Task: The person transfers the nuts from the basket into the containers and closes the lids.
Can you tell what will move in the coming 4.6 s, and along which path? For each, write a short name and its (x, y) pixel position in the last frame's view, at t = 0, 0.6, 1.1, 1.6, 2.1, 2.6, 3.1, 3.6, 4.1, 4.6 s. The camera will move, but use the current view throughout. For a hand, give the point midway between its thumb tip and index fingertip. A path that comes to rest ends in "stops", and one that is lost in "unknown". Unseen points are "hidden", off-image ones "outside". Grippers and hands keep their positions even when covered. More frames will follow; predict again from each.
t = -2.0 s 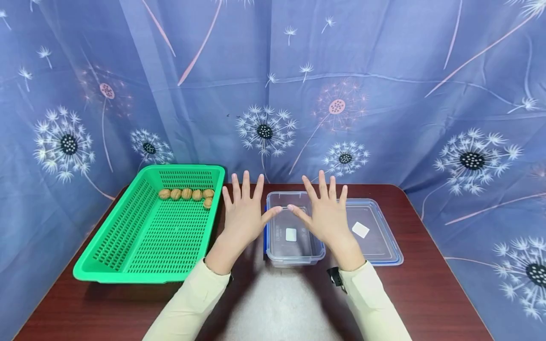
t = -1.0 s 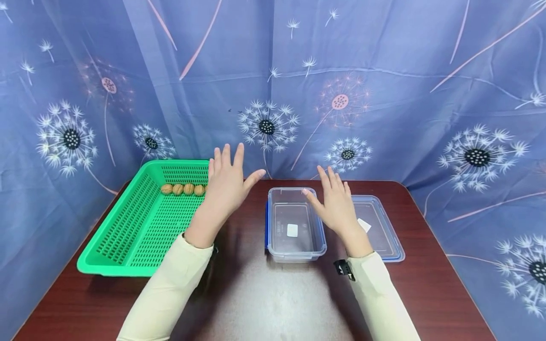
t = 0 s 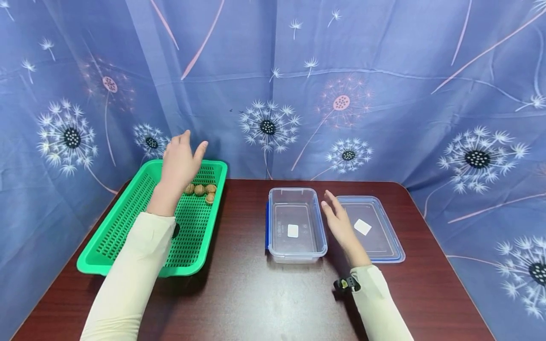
brown walnut: (210, 198) (210, 198) (210, 198) (210, 198) (210, 198) (210, 199) (208, 195) (204, 185) (207, 171) (221, 157)
left hand: (199, 136) (187, 149) (197, 171) (207, 190) (212, 196) (214, 198) (210, 194) (206, 183) (210, 170) (223, 156)
right hand: (328, 196) (325, 206) stops

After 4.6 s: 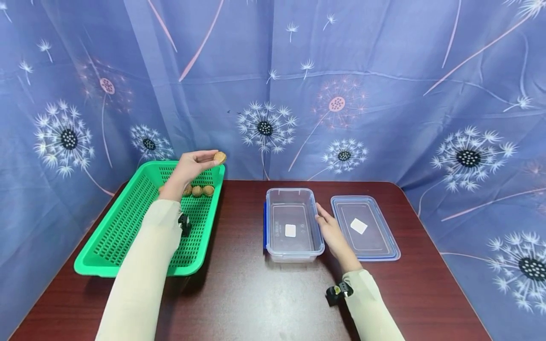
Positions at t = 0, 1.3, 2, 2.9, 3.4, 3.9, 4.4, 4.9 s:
brown walnut: (219, 157) (287, 174) (304, 212) (313, 240) (311, 246) stops
left hand: (221, 156) (288, 173) (306, 211) (315, 240) (314, 245) (312, 236) (305, 207) (273, 169)

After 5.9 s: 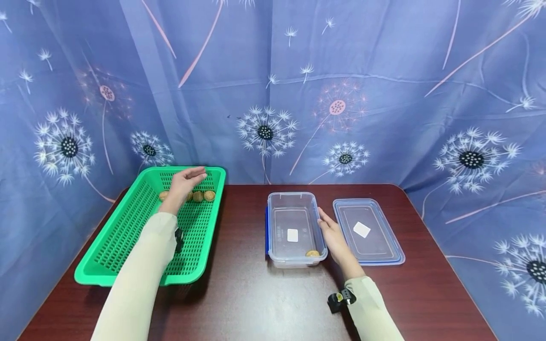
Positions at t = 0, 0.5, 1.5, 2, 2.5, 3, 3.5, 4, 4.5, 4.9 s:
brown walnut: (209, 196) (209, 196) (211, 196) (212, 197) (211, 196) (209, 189) (204, 179) (203, 168) (216, 156) (235, 149)
left hand: (207, 171) (209, 187) (213, 193) (213, 196) (213, 196) (209, 190) (204, 179) (204, 169) (218, 156) (237, 149)

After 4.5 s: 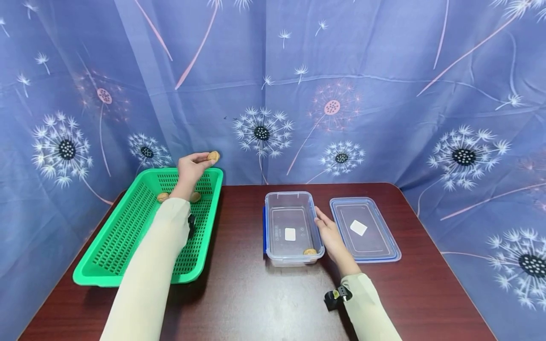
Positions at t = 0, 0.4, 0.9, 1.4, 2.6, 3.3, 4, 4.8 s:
brown walnut: (213, 156) (232, 149) (258, 154) (276, 169) (305, 221) (309, 237) (308, 242) (308, 242)
left hand: (215, 157) (234, 150) (259, 155) (278, 169) (307, 222) (310, 239) (307, 233) (268, 170)

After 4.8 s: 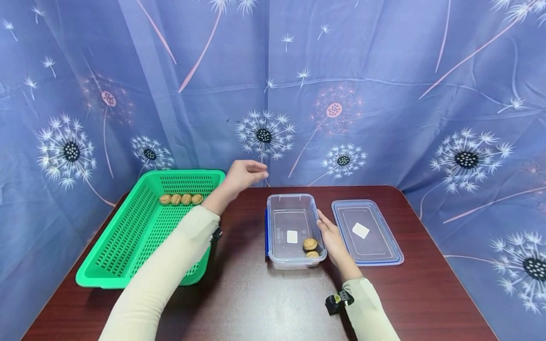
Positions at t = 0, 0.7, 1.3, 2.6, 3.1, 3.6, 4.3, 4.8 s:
brown walnut: (197, 199) (197, 199) (197, 199) (200, 199) (201, 195) (200, 187) (206, 171) (233, 160)
left hand: (270, 172) (201, 156) (189, 178) (200, 198) (201, 195) (202, 186) (207, 169) (234, 158)

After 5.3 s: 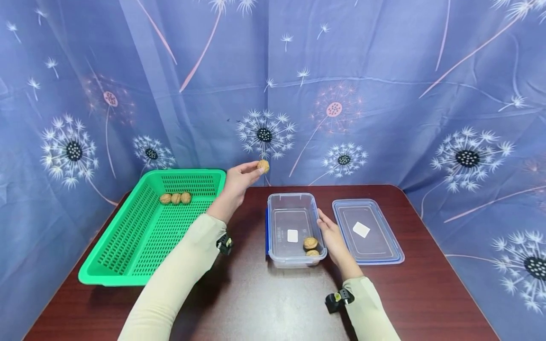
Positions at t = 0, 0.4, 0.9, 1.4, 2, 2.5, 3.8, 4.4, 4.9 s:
brown walnut: (263, 166) (286, 192) (300, 211) (304, 223) (305, 228) stops
left hand: (265, 166) (287, 192) (302, 211) (307, 224) (308, 228) (308, 228) (282, 178) (241, 155) (204, 162)

